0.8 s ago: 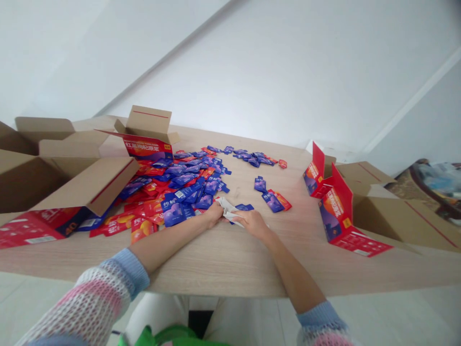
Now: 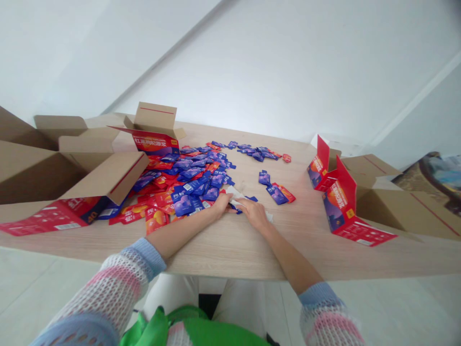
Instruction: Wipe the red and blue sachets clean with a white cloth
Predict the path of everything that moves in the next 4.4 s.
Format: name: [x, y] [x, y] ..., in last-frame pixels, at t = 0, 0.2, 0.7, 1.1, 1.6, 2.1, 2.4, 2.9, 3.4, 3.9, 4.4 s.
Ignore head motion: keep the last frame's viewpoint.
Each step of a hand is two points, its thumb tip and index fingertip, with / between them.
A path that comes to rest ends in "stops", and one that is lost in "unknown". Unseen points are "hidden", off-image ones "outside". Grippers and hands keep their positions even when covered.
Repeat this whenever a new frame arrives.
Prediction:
white cloth: [236, 197] [234, 202] [248, 203] [259, 191] [236, 197] [244, 192] [258, 192] [233, 199] [242, 209] [263, 196] [236, 198]
left hand: [234, 195]/[237, 197] [236, 197]/[239, 200] [237, 204]/[238, 200] [236, 204]/[238, 199] [233, 203]/[238, 196] stops
right hand: [240, 204]/[236, 200] [238, 207]/[235, 207] [256, 202]/[255, 205] [263, 194]/[264, 193] [238, 207]/[233, 203] [242, 205]/[242, 196] [260, 195]/[261, 192] [240, 209]/[235, 203] [243, 214]/[242, 208] [265, 195]/[266, 193] [237, 207]/[237, 196]

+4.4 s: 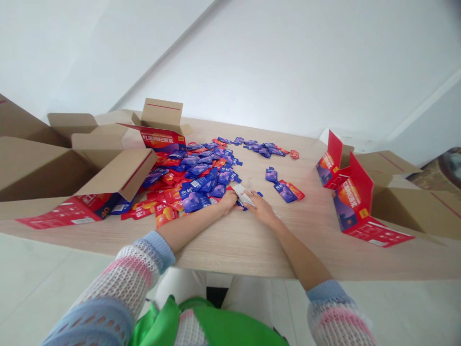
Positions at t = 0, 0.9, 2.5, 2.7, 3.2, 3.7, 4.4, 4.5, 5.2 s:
white cloth: [243, 195] [239, 193] [240, 197] [246, 204] [269, 197] [241, 198] [250, 207] [251, 207] [276, 195]
blue sachet: [242, 205] [244, 204] [249, 204] [251, 202] [250, 203] [247, 207] [247, 211] [247, 211] [255, 202]
left hand: [241, 198]/[245, 195] [240, 197]/[245, 195] [244, 197]/[247, 197] [245, 198]/[247, 198] [241, 202]/[247, 199] [242, 198]/[246, 197] [242, 205]/[247, 202] [242, 205]/[247, 201] [241, 207]/[246, 208]
right hand: [244, 204]/[244, 193] [247, 204]/[242, 195] [247, 206]/[245, 201] [250, 207]/[247, 204] [272, 197]/[272, 194] [248, 205]/[244, 199] [251, 206]/[246, 204] [252, 207]/[247, 204] [279, 196]/[280, 193]

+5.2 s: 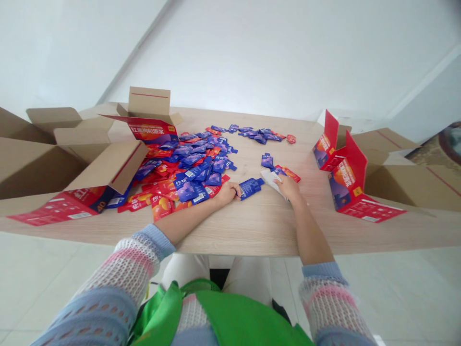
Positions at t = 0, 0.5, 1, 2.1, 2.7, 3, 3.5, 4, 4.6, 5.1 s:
white cloth: [271, 180] [232, 176] [252, 176] [247, 188] [279, 171] [288, 172] [279, 171] [236, 190] [245, 174] [256, 173]
blue sachet: [250, 187] [245, 175] hidden hidden hidden hidden hidden hidden hidden hidden
blue sachet: [267, 161] [267, 161] [267, 161] [267, 161] [264, 156] [271, 158] [255, 180] [243, 209] [248, 194] [249, 191]
left hand: [236, 193]/[241, 194] [236, 182]/[238, 177] unknown
right hand: [274, 180]/[275, 178] [241, 188]/[236, 180] [259, 181]/[260, 178] [252, 183]/[251, 180] [300, 163]/[299, 163] [300, 161]/[299, 161] [289, 163]/[289, 161] [240, 202]/[239, 188] [256, 181]/[249, 177] [266, 182]/[256, 172]

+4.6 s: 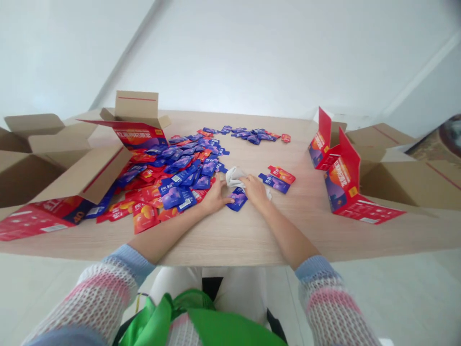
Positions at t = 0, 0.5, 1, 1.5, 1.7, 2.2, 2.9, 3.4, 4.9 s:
white cloth: [236, 178] [245, 176] [237, 183] [247, 181] [226, 194] [247, 181] [242, 182] [229, 189] [243, 178]
blue sachet: [237, 199] [238, 196] [233, 198] [233, 193] [234, 189] [231, 197] [233, 195] hidden [233, 194]
left hand: [232, 202]/[223, 172] [233, 220]/[239, 208] [231, 219]/[236, 206] [235, 219]/[237, 204] [235, 221]/[236, 208] [234, 223]/[241, 208] [229, 215]/[235, 205] unknown
right hand: [246, 185]/[239, 180] [256, 186]/[246, 176] [240, 190]/[237, 183] [250, 185]/[247, 179] [236, 199]/[229, 193] [251, 185]/[249, 179] [246, 191]/[240, 186] [237, 199]/[227, 196] [248, 185]/[239, 181]

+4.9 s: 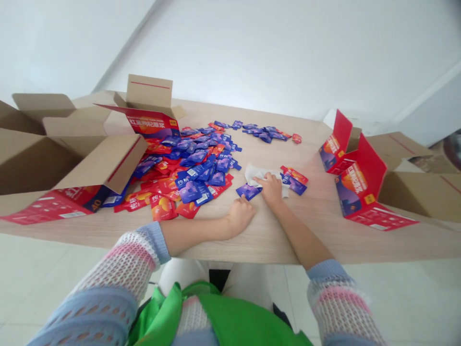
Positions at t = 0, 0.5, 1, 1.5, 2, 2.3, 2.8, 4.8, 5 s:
white cloth: [258, 176] [256, 179] [243, 184] [246, 183] [250, 185] [271, 177] [250, 184] [247, 185] [253, 182]
left hand: [245, 209]/[245, 205] [244, 209]/[245, 203] [245, 211]/[243, 212] [241, 209]/[242, 200] [243, 208]/[242, 202] [245, 204]/[243, 196] [240, 201]/[242, 204] [238, 200]/[239, 204] [245, 202]/[240, 202]
right hand: [263, 183]/[254, 179] [264, 187]/[255, 180] [251, 192]/[242, 193] [257, 193]/[246, 192] [267, 193]/[253, 188] [279, 185]/[270, 178] [257, 192]/[246, 190] [255, 193]/[246, 196] [262, 189]/[252, 190]

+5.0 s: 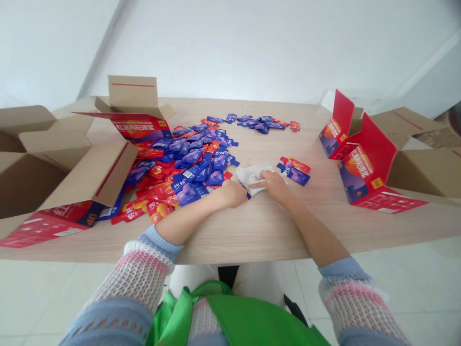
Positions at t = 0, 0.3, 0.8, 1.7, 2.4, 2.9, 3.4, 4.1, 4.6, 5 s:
white cloth: [252, 178] [266, 171] [247, 180] [264, 170] [252, 176] [264, 170] [247, 178] [260, 176] [269, 169] [261, 172]
blue sachet: [249, 195] [250, 184] [252, 183] [255, 181] [244, 191] [249, 185] [234, 185] [243, 184] stops
left hand: [245, 199]/[241, 200] [248, 198]/[241, 200] [244, 198]/[242, 201] [247, 196]/[249, 182] [239, 186]/[246, 185] [238, 184]/[245, 185] [236, 178]/[243, 179] [237, 186]/[245, 180] [236, 191]/[246, 178] [239, 190]/[247, 180]
right hand: [262, 184]/[252, 185] [274, 178]/[262, 177] [258, 187]/[249, 190] [274, 172]/[271, 164] [256, 185]/[244, 178] [276, 178]/[265, 169] [255, 190]/[241, 183] [272, 184]/[258, 185] [277, 179]/[265, 169] [270, 182]/[259, 171]

